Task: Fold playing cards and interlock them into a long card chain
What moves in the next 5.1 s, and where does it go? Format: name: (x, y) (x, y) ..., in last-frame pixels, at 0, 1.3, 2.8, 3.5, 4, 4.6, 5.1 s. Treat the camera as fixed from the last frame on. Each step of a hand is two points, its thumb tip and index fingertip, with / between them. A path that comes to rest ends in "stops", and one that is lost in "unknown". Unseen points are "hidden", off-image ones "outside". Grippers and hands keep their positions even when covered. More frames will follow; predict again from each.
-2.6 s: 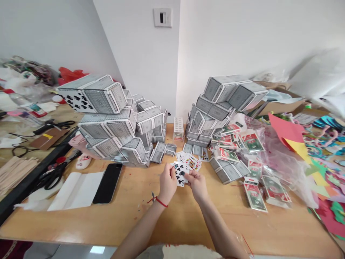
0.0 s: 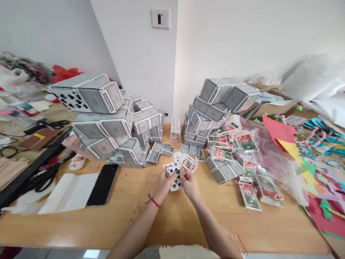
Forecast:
eight of clubs card pair: (176, 180) (177, 173) (179, 175) (177, 179) (173, 178) (173, 174) (174, 178)
left hand: (178, 173)/(176, 169) (172, 169)/(174, 161) (172, 170)/(172, 164) (170, 172)/(172, 174) (170, 171)/(170, 165) (176, 173)/(176, 172) (175, 171)/(174, 173)
right hand: (179, 175)/(182, 178) (183, 172)/(182, 163) (183, 170)/(182, 168) (184, 168)/(181, 171) (178, 176)/(174, 180) (175, 177)/(171, 181) (177, 178)/(173, 183)

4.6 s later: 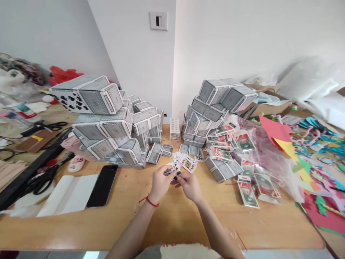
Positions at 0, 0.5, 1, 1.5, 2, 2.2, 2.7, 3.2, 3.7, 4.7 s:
eight of clubs card pair: (172, 173) (174, 178) (172, 179) (174, 174) (175, 180) (175, 178) (175, 176) (176, 175) (177, 176) (175, 178)
left hand: (176, 172)/(175, 171) (175, 171)/(174, 172) (172, 170)/(171, 175) (174, 174)/(169, 176) (173, 171)/(175, 169) (171, 169)/(173, 165) (169, 172)/(171, 169) (170, 171)/(172, 168) (171, 172)/(172, 173) (173, 170)/(175, 170)
right hand: (175, 176)/(171, 180) (177, 178)/(172, 183) (173, 177)/(175, 186) (181, 173)/(177, 175) (179, 174)/(176, 175) (180, 172)/(179, 175) (181, 172)/(181, 175) (182, 171)/(180, 170) (181, 174)/(181, 174) (175, 173)/(171, 174)

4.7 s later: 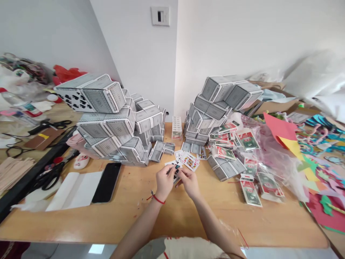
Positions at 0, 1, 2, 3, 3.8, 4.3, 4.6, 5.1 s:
left hand: (175, 169)/(177, 168) (176, 172)/(175, 165) (174, 177)/(179, 173) (179, 183)/(179, 182) (177, 183)/(178, 182) stops
right hand: (177, 171)/(173, 172) (179, 175)/(177, 174) (183, 177)/(179, 177) (185, 171)/(182, 169) stops

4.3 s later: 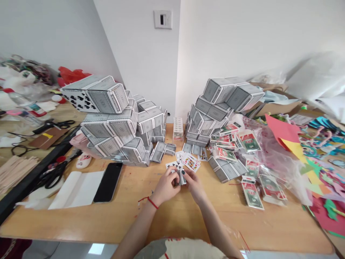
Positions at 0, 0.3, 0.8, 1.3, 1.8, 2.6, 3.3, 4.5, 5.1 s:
left hand: (177, 186)/(178, 185) (177, 186)/(177, 185) (176, 186)/(177, 185) (177, 186)/(178, 184) (181, 187)/(184, 184) (180, 182)/(182, 174) (176, 186)/(180, 171) (180, 186)/(181, 169) (180, 182)/(179, 166)
right hand: (185, 174)/(183, 170) (184, 174)/(184, 170) (184, 174)/(184, 171) (182, 174)/(182, 171) (183, 175)/(183, 174) (181, 183)/(184, 169) (183, 177)/(181, 172) (185, 176)/(182, 179) (184, 179)/(180, 172)

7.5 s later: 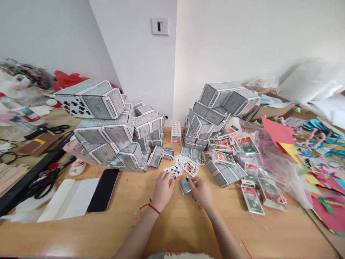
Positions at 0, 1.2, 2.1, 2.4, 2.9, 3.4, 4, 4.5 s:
seven of clubs card: (173, 171) (175, 171) (182, 176) stops
red face card: (191, 168) (184, 178) stops
left hand: (174, 179)/(176, 178) (173, 174)/(168, 165) (176, 175)/(177, 175) (176, 174)/(177, 177) (176, 173)/(178, 172) stops
right hand: (189, 180)/(189, 184) (184, 179)/(184, 180) (188, 175)/(186, 173) stops

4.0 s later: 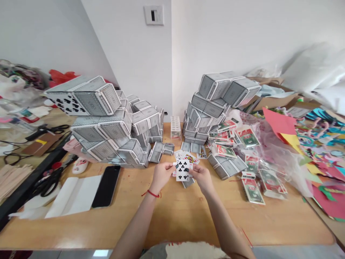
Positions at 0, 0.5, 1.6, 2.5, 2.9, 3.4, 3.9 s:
left hand: (177, 167)/(178, 167) (177, 168)/(179, 166) (181, 172)/(180, 168) (175, 167)/(176, 172) (176, 168)/(176, 172) (179, 172)/(181, 174) (180, 173)/(180, 178)
right hand: (188, 169)/(187, 166) (188, 170)/(187, 167) (187, 171)/(186, 170) (185, 173)/(187, 173) (186, 172)/(182, 170) stops

